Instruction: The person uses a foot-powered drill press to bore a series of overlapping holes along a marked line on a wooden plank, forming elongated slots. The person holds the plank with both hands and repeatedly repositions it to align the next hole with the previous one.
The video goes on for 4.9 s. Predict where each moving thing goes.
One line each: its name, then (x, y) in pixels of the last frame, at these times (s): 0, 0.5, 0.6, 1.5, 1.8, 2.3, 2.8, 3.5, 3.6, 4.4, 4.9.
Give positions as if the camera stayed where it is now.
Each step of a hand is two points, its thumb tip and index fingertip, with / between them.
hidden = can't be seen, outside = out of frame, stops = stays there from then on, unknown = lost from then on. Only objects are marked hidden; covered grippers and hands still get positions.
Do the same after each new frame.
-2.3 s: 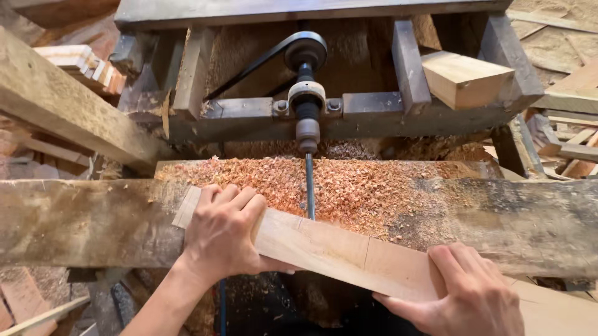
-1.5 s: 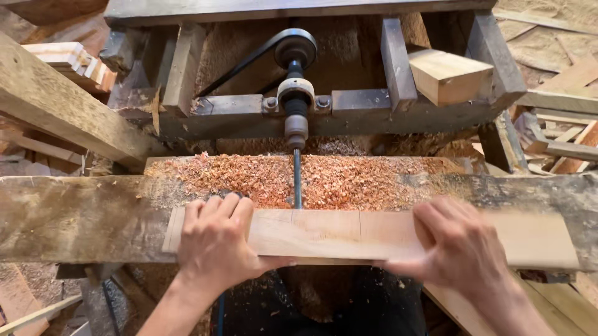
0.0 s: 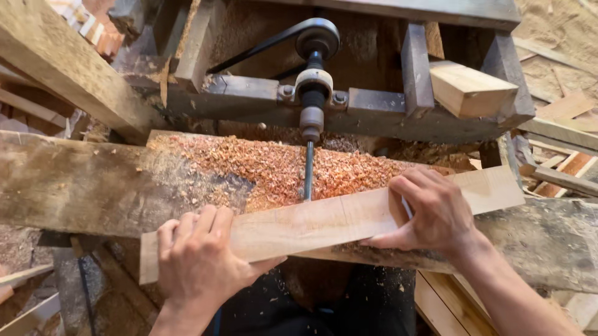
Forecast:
long pale wooden plank with pencil marks: (336, 221) (327, 222) (326, 221) (316, 216) (314, 221) (304, 219) (359, 238) (308, 220) (328, 222) (331, 220) (315, 219)
left hand: (289, 257)/(229, 224) (279, 257)/(219, 222) (278, 254)/(218, 221) (266, 258)/(210, 231) (267, 259)/(208, 223) (252, 254)/(201, 219) (289, 236)/(243, 194) (257, 247)/(213, 199) (278, 245)/(231, 199) (276, 247)/(227, 198) (260, 242)/(218, 196)
right hand: (363, 239)/(395, 191) (355, 234)/(391, 196) (357, 239)/(394, 198) (347, 237)/(379, 190) (342, 241)/(381, 200) (334, 242)/(376, 207) (368, 264)/(412, 237) (339, 251)/(380, 210) (357, 253)/(397, 214) (353, 249)/(398, 221) (341, 248)/(387, 218)

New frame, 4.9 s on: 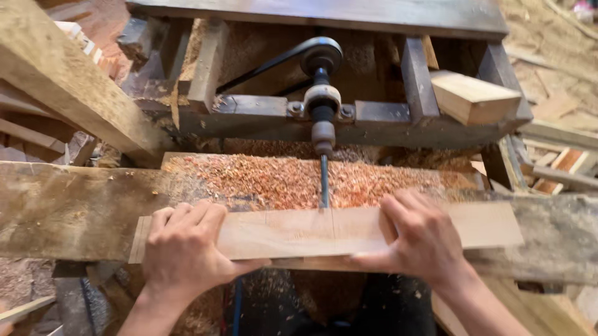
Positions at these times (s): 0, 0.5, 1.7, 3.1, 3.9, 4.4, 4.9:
long pale wooden plank with pencil marks: (329, 232) (381, 230) (323, 233) (358, 242) (353, 263) (272, 241) (223, 244)
left hand: (278, 260)/(231, 215) (332, 256)/(273, 219) (276, 261)/(223, 219) (282, 262)/(244, 222) (273, 274)/(239, 257) (202, 247)/(160, 217) (259, 259)/(237, 221)
right hand: (356, 260)/(398, 227) (395, 256)/(438, 227) (347, 260)/(385, 220) (375, 263)/(419, 240) (386, 269)/(424, 267) (419, 262)/(449, 234) (378, 272)/(401, 247)

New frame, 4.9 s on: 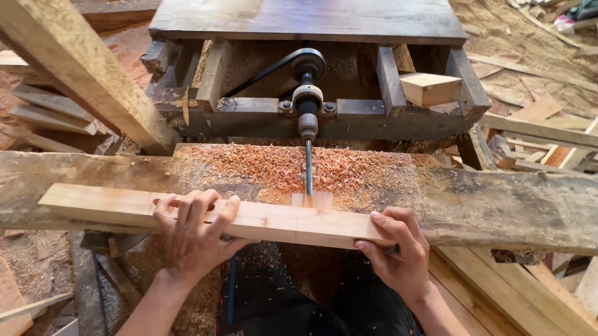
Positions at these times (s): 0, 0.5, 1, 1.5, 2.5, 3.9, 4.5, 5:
long pale wooden plank with pencil marks: (224, 217) (232, 219) (233, 216) (235, 218) (234, 208) (189, 236) (196, 220) (205, 215)
left hand: (256, 238)/(237, 201) (259, 246)/(248, 199) (279, 245)/(245, 201) (282, 245)/(240, 212) (284, 239)/(243, 205) (236, 257)/(209, 228) (244, 252)/(214, 207) (250, 249)/(221, 207)
right hand: (357, 240)/(375, 216) (367, 229)/(384, 218) (376, 212)/(380, 212) (399, 201)/(385, 196) (391, 183)/(378, 182) (342, 258)/(356, 231) (364, 219)/(371, 202) (364, 205)/(364, 194)

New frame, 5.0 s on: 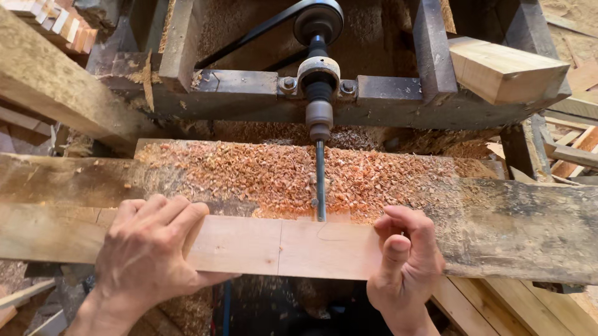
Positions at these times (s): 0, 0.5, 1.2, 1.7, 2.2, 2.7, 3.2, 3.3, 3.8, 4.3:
long pale wooden plank with pencil marks: (178, 242) (183, 237) (185, 237) (176, 254) (171, 264) (169, 251) (172, 247) (172, 246) (174, 244) (172, 241)
left hand: (241, 272)/(203, 217) (239, 269)/(202, 212) (244, 260)/(203, 210) (246, 280)/(201, 222) (225, 266)/(193, 233) (229, 278)/(195, 221) (228, 273)/(194, 220) stops
right hand: (397, 237)/(391, 210) (402, 242)/(388, 205) (401, 215)/(381, 189) (399, 254)/(381, 226) (400, 307)/(395, 252) (404, 262)/(391, 223) (416, 260)/(393, 222) (417, 258)/(391, 224) (417, 249)/(385, 225) (412, 242)/(380, 226)

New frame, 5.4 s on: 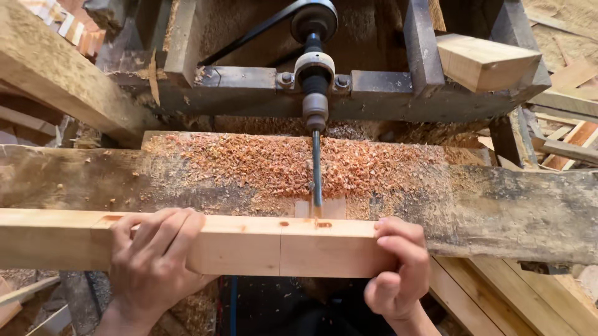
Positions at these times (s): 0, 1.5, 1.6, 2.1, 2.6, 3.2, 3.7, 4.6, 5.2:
long pale wooden plank with pencil marks: (182, 243) (179, 222) (180, 222) (180, 224) (180, 238) (177, 216) (176, 218) (187, 239) (190, 237)
left hand: (231, 254)/(197, 216) (228, 259)/(195, 207) (230, 256)/(196, 202) (230, 257)/(193, 215) (224, 251)/(192, 214) (233, 252)/(200, 195) (242, 249)/(204, 200) (241, 273)/(211, 212) (223, 264)/(195, 213)
right hand: (389, 263)/(384, 236) (403, 208)/(372, 205) (402, 204)/(373, 201) (391, 205)/(370, 204) (392, 252)/(383, 228) (397, 207)/(369, 207) (392, 193)/(368, 199) (412, 245)/(391, 229) (415, 272)/(399, 234)

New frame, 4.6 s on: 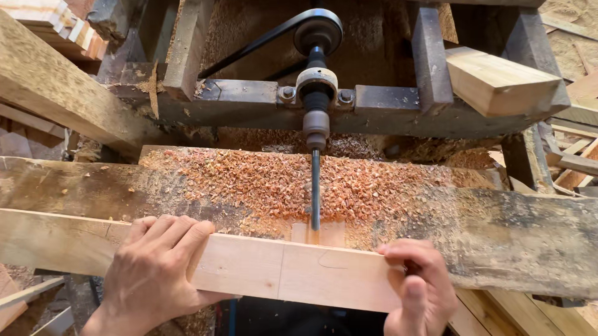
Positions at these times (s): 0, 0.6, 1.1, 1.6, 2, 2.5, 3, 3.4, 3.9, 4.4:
long pale wooden plank with pencil marks: (182, 259) (185, 257) (186, 249) (198, 241) (196, 227) (196, 237) (199, 236) (203, 240) (198, 264) (203, 262)
left hand: (237, 291)/(209, 227) (220, 281)/(193, 229) (234, 276)/(198, 223) (244, 273)/(205, 214) (240, 261)/(204, 203) (241, 272)/(202, 217) (240, 270)/(202, 213) (247, 281)/(206, 224) (251, 273)/(207, 225) (247, 280)/(208, 228)
right hand: (415, 275)/(394, 253) (418, 306)/(402, 260) (437, 253)/(393, 233) (431, 231)/(394, 216) (413, 201)/(383, 197) (403, 209)/(378, 207) (411, 211)/(382, 203) (421, 221)/(390, 210) (425, 285)/(405, 244) (442, 298)/(413, 248)

